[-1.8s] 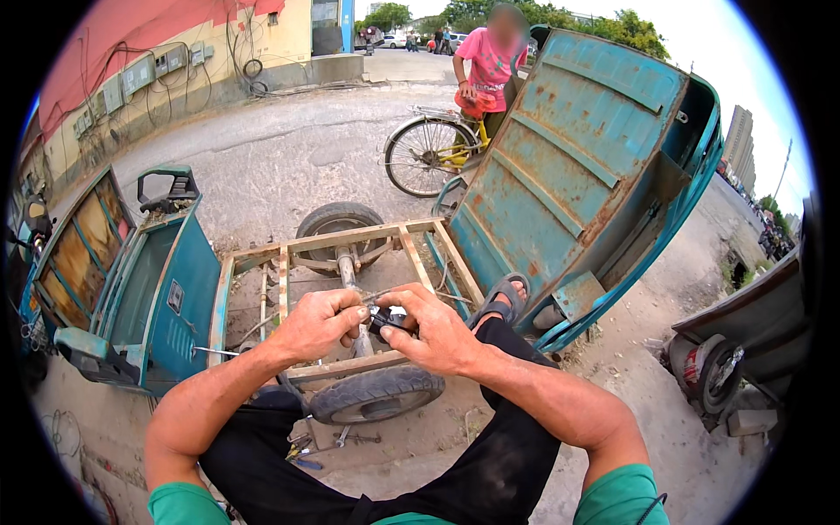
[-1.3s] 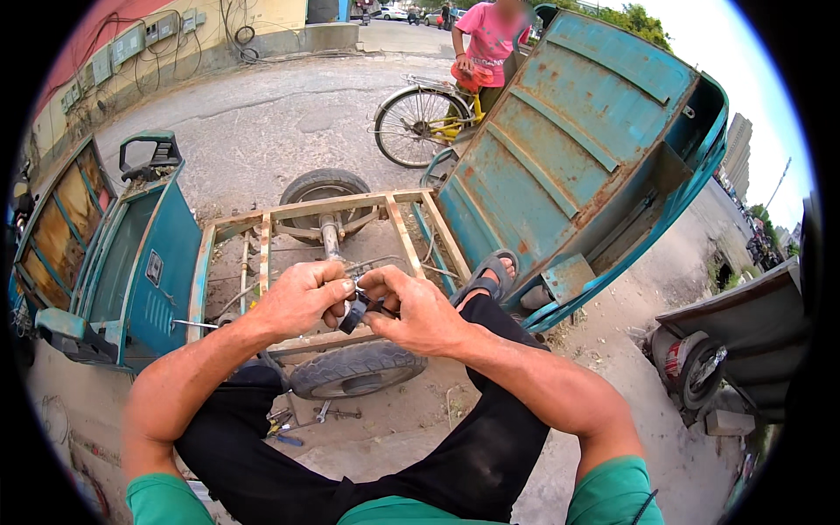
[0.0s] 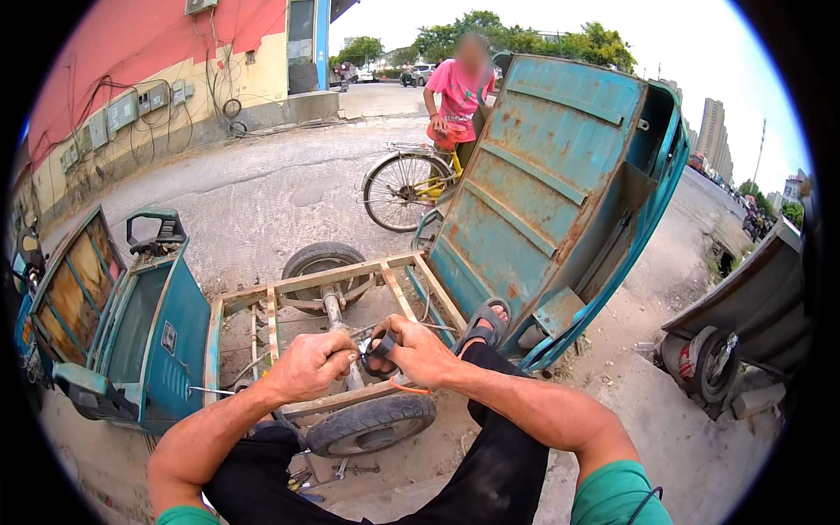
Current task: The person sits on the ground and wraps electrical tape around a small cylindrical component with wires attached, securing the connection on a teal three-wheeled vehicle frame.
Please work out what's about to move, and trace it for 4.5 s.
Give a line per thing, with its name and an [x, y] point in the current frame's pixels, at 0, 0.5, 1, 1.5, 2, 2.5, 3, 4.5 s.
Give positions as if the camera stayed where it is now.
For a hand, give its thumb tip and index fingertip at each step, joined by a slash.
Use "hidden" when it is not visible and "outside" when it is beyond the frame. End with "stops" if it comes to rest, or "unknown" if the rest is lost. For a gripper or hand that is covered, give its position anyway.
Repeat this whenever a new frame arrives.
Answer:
black electrical tape roll: [385, 346] [376, 350] [361, 343] [367, 381] [361, 371] [377, 334] [372, 339] [376, 386]
black and orange wire harness with white connector: [391, 370] [401, 380] [369, 360] [370, 358] [366, 349] [397, 372] [399, 380] [400, 382]
left hand: [351, 355]/[353, 357] [370, 366]/[355, 366] [359, 352]/[342, 361] [361, 357]/[345, 362] [355, 344]/[344, 360] [350, 337]/[336, 348] [357, 350]/[352, 347] [356, 370]/[349, 366]
right hand: [375, 345]/[377, 341] [375, 353]/[375, 350] [371, 364]/[365, 322] [369, 365]/[368, 358] [371, 364]/[373, 349] [381, 334]/[381, 333] [371, 344]/[375, 346] [373, 362]/[375, 379]

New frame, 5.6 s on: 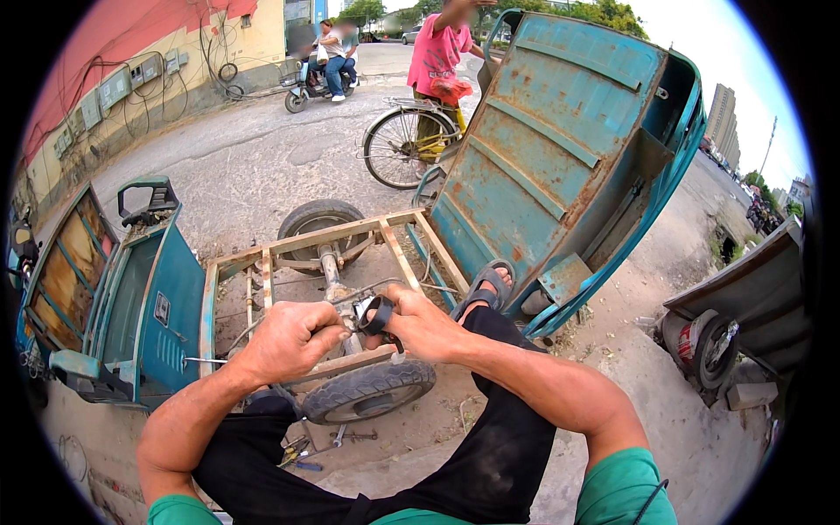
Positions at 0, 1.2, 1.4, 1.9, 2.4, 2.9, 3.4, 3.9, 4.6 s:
black electrical tape roll: [375, 315] [358, 319] [359, 323] [357, 329] [358, 334] [356, 339] [358, 348] [362, 355] hidden
black and orange wire harness with white connector: [390, 339] [366, 333] [370, 337] [370, 344] [377, 349] [377, 351] [384, 358] [385, 360] [437, 365]
left hand: [343, 336]/[334, 331] [347, 324]/[330, 335] [351, 330]/[333, 339] [351, 338]/[339, 346] [351, 349]/[342, 343] [348, 353]/[343, 345] [350, 361]/[345, 353] [348, 358]/[347, 345] [449, 271]/[461, 178]
right hand: [368, 312]/[374, 315] [361, 323]/[354, 297] [365, 331]/[353, 305] [364, 337]/[352, 317] [366, 335]/[356, 319] [363, 340]/[354, 323] [365, 346]/[356, 330] [368, 347]/[357, 335] [374, 348]/[376, 353]

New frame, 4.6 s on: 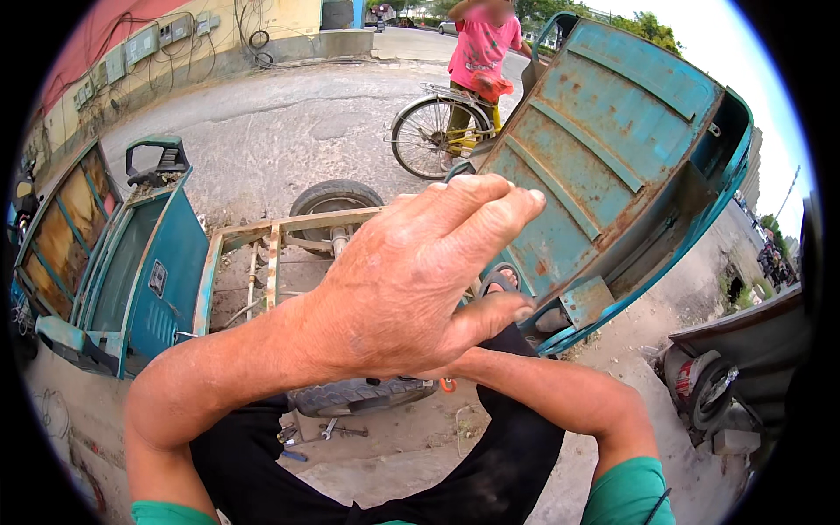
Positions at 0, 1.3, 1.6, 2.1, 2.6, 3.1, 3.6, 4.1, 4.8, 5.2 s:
black electrical tape roll: hidden [372, 377] [380, 378] [375, 377] [379, 376] [378, 367] [377, 364] [374, 358] [355, 357] [355, 352]
black and orange wire harness with white connector: [446, 385] [419, 380] [416, 379] [410, 375] [417, 375] [416, 371] [409, 370] [406, 369] [394, 364] [387, 361]
left hand: [496, 304]/[533, 197] [467, 306]/[469, 208] [511, 256]/[484, 188] [409, 316]/[406, 259] [454, 276]/[456, 235] [358, 378]/[365, 355] [364, 353]/[365, 347] [365, 344]/[358, 343] [344, 343]/[339, 336] [340, 337]/[337, 340]
right hand: [380, 359]/[381, 364] [377, 365]/[375, 369] [390, 365]/[378, 355] [382, 363]/[371, 355] [390, 361]/[375, 351] [386, 353]/[375, 341] [385, 347]/[373, 331] [394, 355]/[370, 317] [529, 144]/[521, 92] [420, 338]/[403, 294]

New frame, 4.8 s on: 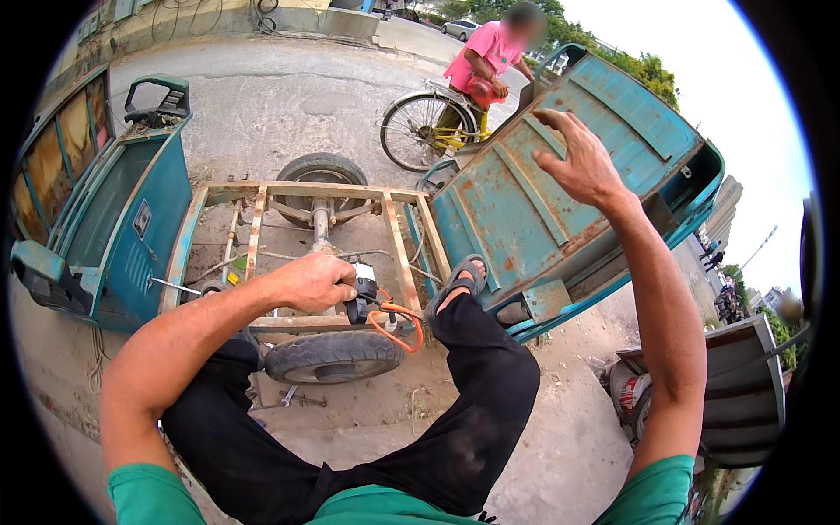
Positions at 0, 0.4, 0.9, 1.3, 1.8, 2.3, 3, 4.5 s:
black electrical tape roll: [356, 310] [358, 304] [375, 303] [377, 294] [378, 297] [405, 285] [394, 267] [407, 279]
black and orange wire harness with white connector: [391, 320] [389, 314] [395, 310] [393, 310] [393, 314] [393, 312] [411, 312] [402, 316]
left hand: [348, 295]/[342, 289] [348, 287]/[342, 292] [362, 284]/[358, 295] [367, 279]/[360, 293] [366, 277]/[362, 290] [373, 270]/[363, 283] [367, 271]/[359, 274] [377, 277]/[366, 280]
right hand: [540, 153]/[542, 112] [422, 296]/[413, 255] [385, 322]/[375, 284] [382, 317]/[383, 274] [388, 303]/[380, 276] [400, 276]/[397, 270] [390, 275]/[383, 279] [398, 267]/[398, 270]

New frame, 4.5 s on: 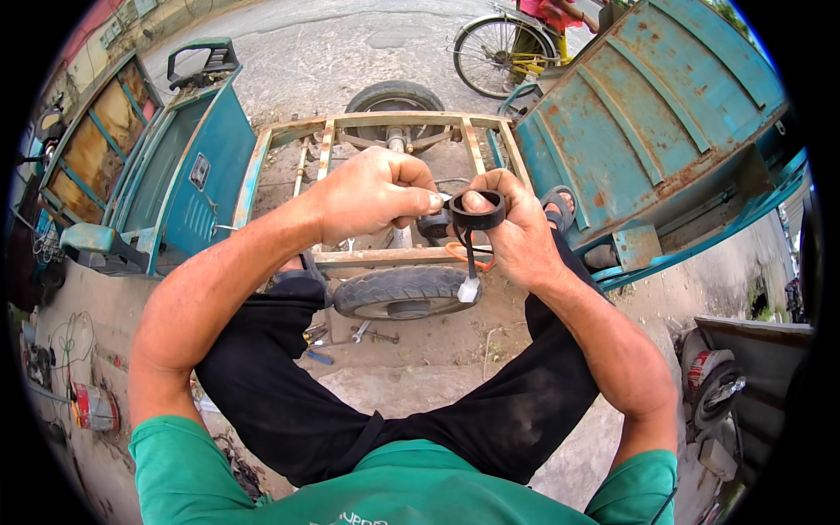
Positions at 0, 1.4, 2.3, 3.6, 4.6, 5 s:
black electrical tape roll: [476, 209] [474, 214] [448, 233] [426, 246] [442, 219] [481, 204]
black and orange wire harness with white connector: [469, 253] [460, 252] [476, 260] [480, 265] [476, 231] [475, 242]
left hand: [438, 205]/[426, 210] [437, 210]/[434, 208] [418, 223]/[427, 215] [428, 209]/[428, 219] [433, 203]/[435, 211] [434, 211]/[438, 212]
right hand: [464, 194]/[466, 197] [465, 202]/[461, 203] [459, 225]/[445, 211] [456, 229]/[445, 221] [447, 244]/[459, 201] [473, 196]/[458, 192]

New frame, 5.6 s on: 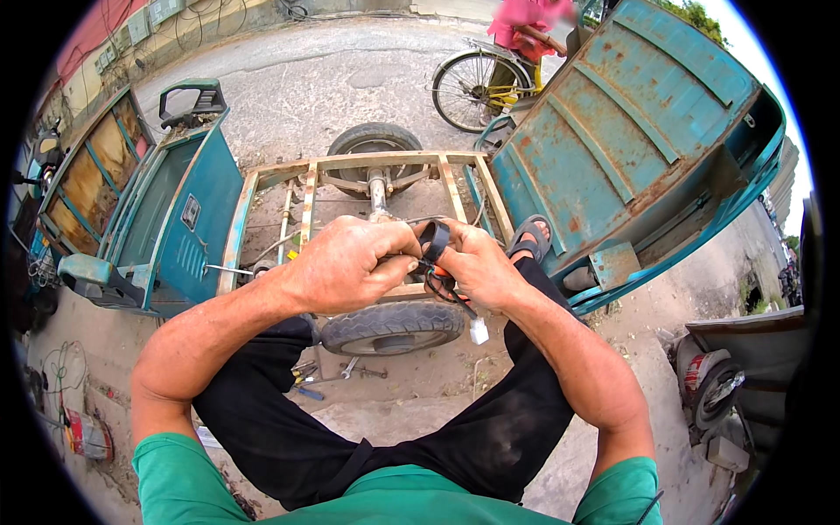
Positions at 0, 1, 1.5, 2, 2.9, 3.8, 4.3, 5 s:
black electrical tape roll: [434, 241] [417, 249] [421, 259] [426, 240] [426, 261] [421, 262] [432, 238] [457, 229]
black and orange wire harness with white connector: [449, 286] [441, 287] [426, 274] [443, 259] [432, 270] [410, 250] [447, 297] [461, 295]
left hand: [402, 261]/[409, 252] [390, 263]/[395, 250] [367, 232]/[369, 224] [380, 204]/[374, 182] [417, 263]/[420, 254] [415, 259]/[416, 282] [428, 247]/[433, 233] [439, 252]/[479, 206]
right hand: [428, 250]/[415, 241] [416, 258]/[430, 251] [423, 272]/[443, 281] [440, 239]/[430, 258] [427, 249]/[426, 253] [422, 254]/[430, 251] [425, 274]/[430, 280] [442, 241]/[434, 241]

